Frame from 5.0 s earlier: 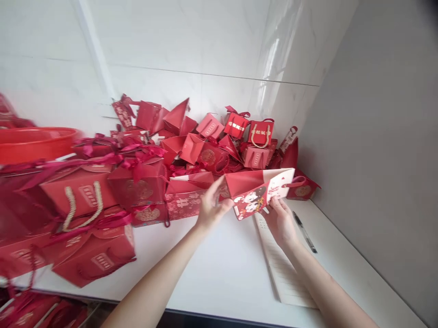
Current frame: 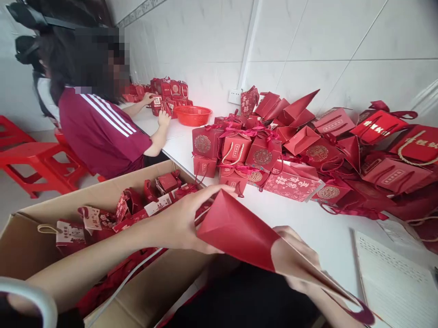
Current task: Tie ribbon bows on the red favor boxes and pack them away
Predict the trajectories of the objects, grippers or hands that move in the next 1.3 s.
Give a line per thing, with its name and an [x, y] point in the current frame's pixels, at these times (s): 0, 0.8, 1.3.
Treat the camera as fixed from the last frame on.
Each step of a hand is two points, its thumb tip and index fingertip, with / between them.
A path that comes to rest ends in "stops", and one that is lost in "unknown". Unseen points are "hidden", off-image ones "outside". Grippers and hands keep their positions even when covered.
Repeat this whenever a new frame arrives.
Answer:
red and white triangular favor box: [264, 244] [271, 260] [287, 253]
left hand: [227, 255]/[236, 193] [235, 278]/[242, 198] [221, 236]/[244, 198]
right hand: [275, 259]/[264, 252] [279, 253]/[264, 230] [290, 243]/[282, 234]

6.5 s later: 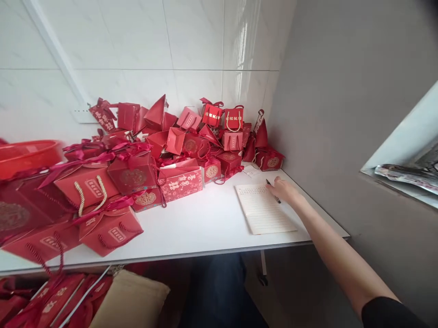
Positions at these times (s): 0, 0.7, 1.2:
black and clear pen: [273, 190] [280, 182] [277, 185]
left hand: outside/[214, 326] [241, 215]/[245, 206] [242, 218]/[246, 208]
right hand: [268, 185]/[273, 184] [266, 172]/[268, 179] [253, 184]/[263, 189]

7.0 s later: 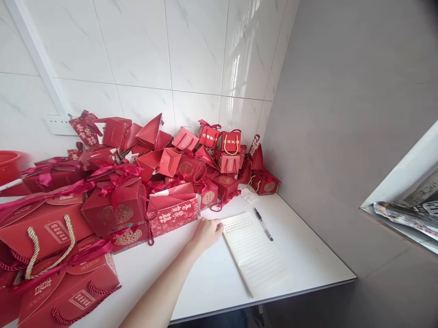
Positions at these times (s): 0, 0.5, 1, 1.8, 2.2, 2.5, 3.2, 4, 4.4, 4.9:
red cube favor box with gold emblem and ribbon: [265, 183] [265, 183] [249, 197] [215, 227] [219, 226] [222, 225] [222, 228] [223, 229] [224, 236] [220, 238]
left hand: [220, 223]/[220, 234] [224, 230]/[223, 235] [235, 252]/[236, 237] [208, 205]/[205, 193] [206, 202]/[209, 205] [224, 223]/[224, 209] [212, 219]/[222, 214] [224, 219]/[229, 219] [221, 218]/[219, 221] [203, 178]/[206, 190]

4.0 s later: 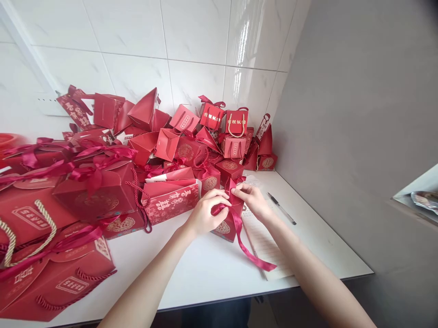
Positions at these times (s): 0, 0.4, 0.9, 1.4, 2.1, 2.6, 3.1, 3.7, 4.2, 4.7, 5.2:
red cube favor box with gold emblem and ribbon: [224, 218] [225, 226] [219, 229] [219, 264] [215, 271] [218, 279] [219, 285] [216, 286] [213, 284] [213, 278] [213, 274]
left hand: [226, 207]/[231, 207] [221, 206]/[220, 209] [200, 159]/[204, 174] [220, 120]/[218, 154] [213, 245]/[205, 244] [212, 264]/[190, 280] [196, 290]/[183, 296] [188, 293]/[162, 297] [188, 281]/[176, 298] [186, 273]/[175, 291] [186, 269]/[174, 294]
right hand: [232, 189]/[235, 195] [266, 170]/[269, 180] [262, 152]/[264, 161] [234, 132]/[238, 145] [227, 249]/[236, 250] [231, 254]/[239, 246] [241, 266]/[250, 275] [246, 268]/[252, 275] [246, 271]/[249, 277] [243, 272]/[249, 277] [238, 265]/[250, 274]

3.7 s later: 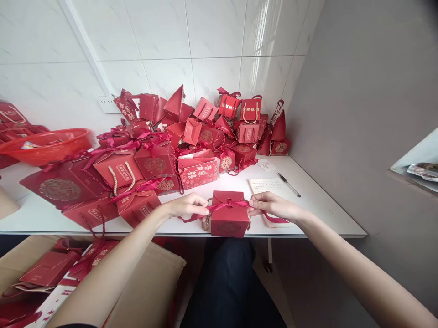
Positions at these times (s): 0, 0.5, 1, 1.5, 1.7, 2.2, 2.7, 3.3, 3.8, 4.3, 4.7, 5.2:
left hand: [212, 213]/[197, 215] [212, 207]/[204, 219] [210, 205]/[203, 219] [210, 206]/[202, 221] [210, 207]/[201, 221] [209, 201]/[203, 215] [206, 199]/[211, 202] [214, 200]/[217, 204] [226, 194]/[228, 200] [221, 190]/[221, 192] [217, 195]/[218, 196] [218, 195]/[219, 202]
right hand: [249, 203]/[253, 211] [249, 205]/[251, 214] [247, 209]/[252, 218] [245, 208]/[253, 218] [246, 208]/[253, 218] [244, 198]/[243, 206] [225, 197]/[220, 203] [223, 199]/[221, 196] [223, 201]/[222, 203] [221, 202]/[229, 197] [221, 201]/[227, 199] [220, 202]/[226, 201]

